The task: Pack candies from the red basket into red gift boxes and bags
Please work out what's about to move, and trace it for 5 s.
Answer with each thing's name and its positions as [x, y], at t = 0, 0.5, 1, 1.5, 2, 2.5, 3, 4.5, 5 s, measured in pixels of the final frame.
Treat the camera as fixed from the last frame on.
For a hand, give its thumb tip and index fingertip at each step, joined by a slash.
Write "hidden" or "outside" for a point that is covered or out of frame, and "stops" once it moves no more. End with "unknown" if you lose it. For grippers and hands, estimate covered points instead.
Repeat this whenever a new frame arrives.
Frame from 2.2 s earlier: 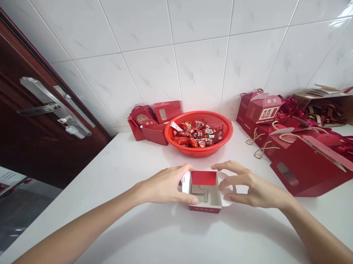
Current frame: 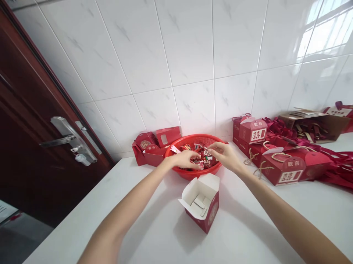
dark red snack packet: hidden hidden hidden hidden hidden hidden hidden [206, 143] [211, 138]
left hand: [199, 168]/[201, 161] [199, 168]/[197, 162] [206, 149]/[198, 152] [200, 154]/[202, 153] [194, 144]/[197, 139] [197, 139]/[198, 138] [203, 143]/[203, 141] [201, 138]/[204, 140] [211, 166]/[219, 165]
right hand: [208, 150]/[208, 152] [201, 148]/[202, 148] [200, 143]/[200, 144] [204, 139]/[208, 143] [209, 138]/[212, 140] [209, 144]/[206, 143] [202, 145]/[205, 146] [204, 141]/[205, 143] [210, 137]/[214, 140]

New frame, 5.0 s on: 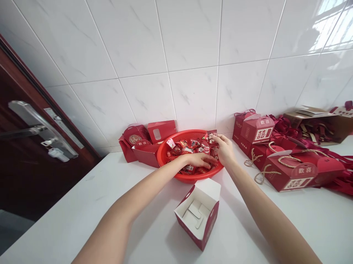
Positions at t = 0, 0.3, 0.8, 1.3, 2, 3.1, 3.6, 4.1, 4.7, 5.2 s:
red gift box with gold emblem: [199, 215] [199, 215] [199, 215] [199, 215] [199, 215] [199, 215] [199, 215] [199, 215] [199, 219] [188, 219]
dark red snack packet: [212, 136] [211, 137] [212, 138] [211, 139] [211, 138] [211, 137] [213, 137] [207, 145] [203, 160] [188, 188]
handful of red wrapped candies: hidden hidden hidden hidden [192, 144] [201, 165] [192, 148] [197, 203] [197, 227] [197, 227]
left hand: [210, 168]/[218, 167] [194, 157]/[200, 148] [198, 162]/[208, 155] [202, 173]/[207, 173] [197, 147]/[200, 142] [203, 173]/[207, 171] [202, 148]/[204, 147] [201, 188]/[211, 181] [195, 223]/[206, 198] [170, 225]/[184, 186]
right hand: [211, 135]/[215, 139] [211, 136]/[213, 139] [211, 136]/[213, 138] [210, 137]/[212, 139] [211, 137]/[213, 139] [211, 137]/[212, 139] [212, 135]/[215, 138] [209, 145]/[210, 148] [203, 164]/[204, 163] [186, 191]/[183, 193]

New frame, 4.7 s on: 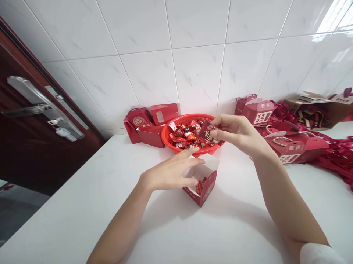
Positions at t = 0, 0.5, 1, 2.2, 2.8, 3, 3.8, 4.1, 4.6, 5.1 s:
red gift box with gold emblem: [200, 183] [191, 185] [201, 186] [204, 187] [204, 186] [201, 187] [275, 117] [267, 124] [268, 126] [274, 123]
dark red snack packet: [208, 132] [192, 159] [197, 176] hidden hidden hidden hidden hidden hidden hidden
left hand: [198, 183]/[208, 167] [177, 185]/[188, 159] [185, 192]/[198, 162] [202, 178]/[216, 164] [200, 182]/[200, 177] [197, 182]/[197, 181] [206, 171]/[206, 162] [206, 174]/[206, 165] [204, 178]/[206, 170] [202, 177]/[206, 169]
right hand: [208, 133]/[209, 134] [191, 159]/[188, 161] [199, 163]/[193, 162] unknown

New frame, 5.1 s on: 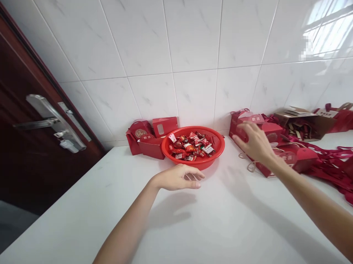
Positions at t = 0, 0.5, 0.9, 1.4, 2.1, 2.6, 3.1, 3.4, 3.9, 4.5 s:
red gift box with red cord handles: [141, 131] [141, 131] [143, 128] [141, 123] [216, 184] [213, 185] [212, 189] [209, 191] [210, 191] [209, 198]
left hand: [201, 187]/[205, 179] [155, 135]/[155, 129] [145, 124]/[143, 123] [132, 122]/[134, 123] [202, 173]/[197, 178] [200, 174]/[205, 180] [197, 178]/[202, 183] [194, 182]/[201, 190] [196, 193]/[208, 185] [208, 205]/[196, 214]
right hand: [233, 137]/[236, 130] [210, 216]/[201, 216] [209, 211]/[201, 212] [210, 209]/[203, 209] [236, 163]/[229, 160] [226, 177]/[221, 178] [226, 182]/[233, 187] [226, 188]/[223, 191] [225, 187]/[217, 166] [224, 198]/[214, 176]

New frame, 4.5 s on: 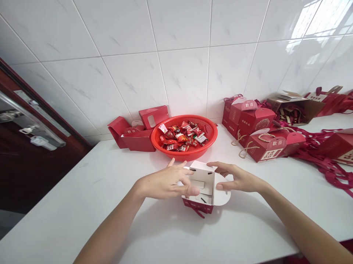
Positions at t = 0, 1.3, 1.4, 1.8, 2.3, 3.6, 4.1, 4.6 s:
red gift box with red cord handles: [200, 188] [194, 181] stops
left hand: [199, 196]/[187, 205] [185, 183]/[186, 168] [185, 183]/[186, 165] [188, 142]/[187, 142] unknown
right hand: [216, 187]/[206, 166] [213, 175]/[210, 171] [213, 172]/[211, 168] [213, 141]/[211, 144] [201, 116]/[200, 118] [202, 114]/[204, 118] stops

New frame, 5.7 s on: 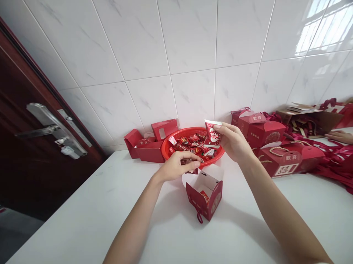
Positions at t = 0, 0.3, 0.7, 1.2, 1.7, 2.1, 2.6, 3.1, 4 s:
red gift box with red cord handles: [205, 195] [205, 195] [206, 197] [204, 195] [208, 201] [210, 201] [210, 203] [213, 199] [222, 193]
red and white snack packet: [213, 132] [207, 146] [201, 173] [202, 202] [202, 202] hidden hidden hidden hidden
handful of red wrapped candies: [190, 164] [204, 193] [204, 193] [204, 193] hidden hidden hidden hidden hidden
left hand: [202, 165]/[202, 164] [202, 173]/[207, 165] [192, 198]/[198, 172] [189, 197]/[192, 177] [191, 206]/[197, 184] [195, 193]/[204, 176] [210, 196]/[204, 194] [213, 196]/[209, 185] [210, 178]/[214, 162]
right hand: [213, 126]/[210, 130] [207, 141]/[205, 142] [202, 167]/[204, 171] [217, 180]/[217, 168] [216, 185]/[212, 184] [215, 204]/[208, 195] [215, 192]/[211, 184] [232, 170]/[239, 179] [222, 185]/[224, 175]

